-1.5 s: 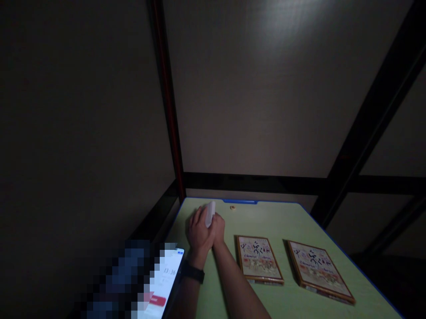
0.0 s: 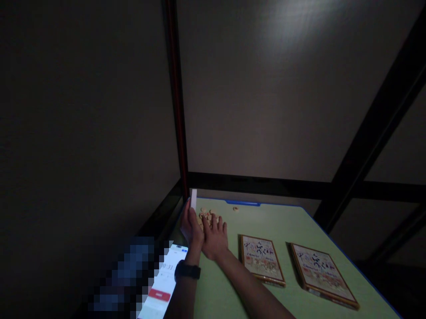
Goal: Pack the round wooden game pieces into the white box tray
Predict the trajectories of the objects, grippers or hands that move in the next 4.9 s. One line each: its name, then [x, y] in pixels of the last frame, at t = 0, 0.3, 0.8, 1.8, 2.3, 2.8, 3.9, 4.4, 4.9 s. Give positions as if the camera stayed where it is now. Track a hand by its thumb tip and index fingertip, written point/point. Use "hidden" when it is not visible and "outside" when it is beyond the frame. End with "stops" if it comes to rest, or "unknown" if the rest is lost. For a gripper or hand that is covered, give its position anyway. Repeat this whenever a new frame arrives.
white box tray: [193, 200] [192, 204] [217, 208] [265, 216] [266, 222] stops
printed chess box lid: [322, 274] [322, 274] [322, 274] [322, 274] [322, 264] [303, 218] [304, 222] stops
printed chess box lid: [262, 260] [262, 260] [262, 260] [262, 260] [262, 260] [262, 260] [257, 261] [267, 258] [324, 278]
bunch of round wooden game pieces: [206, 220] [209, 226] [209, 226] [209, 226] [209, 226] [209, 226] [208, 223] [212, 228] [212, 228]
single round wooden game piece: [236, 209] [236, 209] [224, 208] hidden hidden hidden hidden hidden hidden
right hand: [199, 237]/[204, 217] [215, 219]/[217, 209] [225, 213]/[221, 214] [274, 211]/[273, 218] [293, 268]/[297, 253] [291, 220]/[290, 210] [265, 302]/[252, 248] [272, 294]/[259, 241] [334, 316]/[313, 258]

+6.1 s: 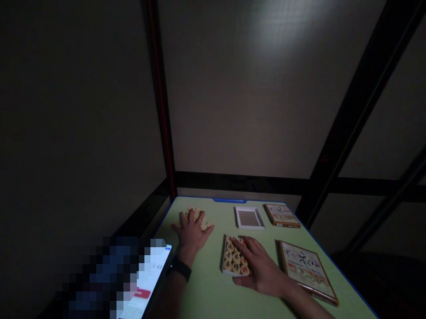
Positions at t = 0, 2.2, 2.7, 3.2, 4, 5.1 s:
white box tray: [235, 257] [208, 218] [217, 216] [213, 214] [213, 220] [185, 212]
bunch of round wooden game pieces: [235, 256] hidden hidden hidden hidden [203, 227]
left hand: [211, 226]/[203, 213] [206, 215]/[202, 204] [221, 222]/[211, 207] [215, 222]/[209, 208] [217, 225]/[211, 211] unknown

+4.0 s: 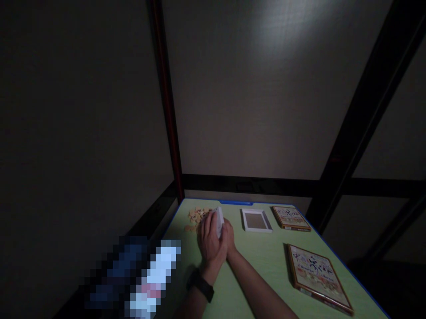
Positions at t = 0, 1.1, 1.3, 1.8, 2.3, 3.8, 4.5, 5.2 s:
white box tray: [219, 222] [193, 213] [187, 212] [190, 215] [215, 215] [257, 219] [257, 219] [252, 216]
printed chess box lid: [317, 276] [317, 276] [317, 276] [317, 276] [317, 276] [306, 231] [297, 222] [298, 224]
bunch of round wooden game pieces: [196, 218] [204, 221] stops
right hand: [214, 226]/[208, 221] [201, 244]/[203, 223] [197, 236]/[201, 220] [199, 233]/[199, 219] [227, 226]/[227, 220] [295, 239]/[297, 225] [277, 233]/[279, 219] [256, 223]/[257, 226]

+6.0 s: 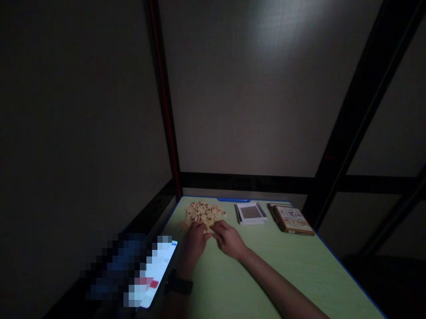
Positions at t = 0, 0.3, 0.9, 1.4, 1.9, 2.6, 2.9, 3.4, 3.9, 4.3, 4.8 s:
left hand: [207, 234]/[207, 231] [202, 235]/[206, 230] [207, 230]/[212, 233] [208, 232]/[212, 234] [199, 226]/[203, 224] [200, 230]/[205, 223] [201, 229]/[205, 222] [197, 227]/[203, 226] [198, 228]/[203, 227] [199, 228]/[204, 227] [205, 226]/[206, 227]
right hand: [215, 236]/[209, 230] [211, 235]/[208, 233] [221, 231]/[220, 236] [218, 231]/[219, 232] [217, 222]/[213, 221] [221, 222]/[218, 224] [223, 222]/[217, 220] [213, 228]/[207, 230] [210, 229]/[207, 229] [208, 232]/[204, 230] [217, 217]/[216, 216]

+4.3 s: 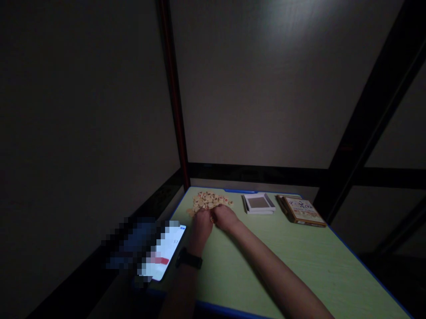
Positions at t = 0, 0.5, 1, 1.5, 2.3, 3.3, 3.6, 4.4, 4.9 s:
left hand: [206, 216]/[211, 215] [212, 215]/[213, 215] [224, 226]/[220, 214] [218, 217]/[214, 211] [207, 213]/[211, 214] [201, 215]/[203, 211] [204, 216]/[207, 214] [208, 213]/[212, 212] [208, 215]/[212, 217]
right hand: [215, 219]/[211, 218] [224, 205]/[222, 205] [238, 214]/[235, 216] [235, 215]/[229, 213] [235, 216]/[228, 217] [223, 210]/[220, 211] [221, 207]/[216, 202] [237, 215]/[231, 216] [236, 213]/[230, 212]

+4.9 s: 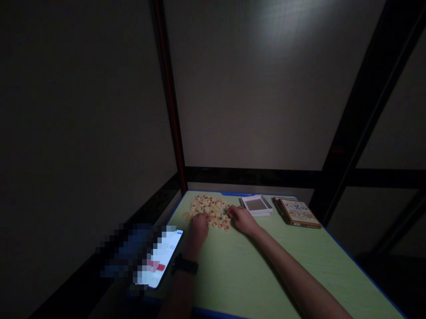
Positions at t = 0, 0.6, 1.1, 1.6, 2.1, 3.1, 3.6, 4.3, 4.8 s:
left hand: [205, 219]/[209, 221] [201, 221]/[206, 215] [201, 220]/[205, 215] [200, 219]/[203, 222] [198, 220]/[202, 218] [197, 220]/[199, 214] [203, 222]/[204, 218] [198, 222]/[204, 217] [196, 221]/[202, 214]
right hand: [233, 216]/[227, 215] [218, 213]/[213, 211] [224, 211]/[218, 214] [207, 210]/[204, 211] [205, 214]/[201, 213] [232, 213]/[229, 212] [237, 223]/[232, 222] [214, 215]/[211, 215] [221, 208]/[219, 204]

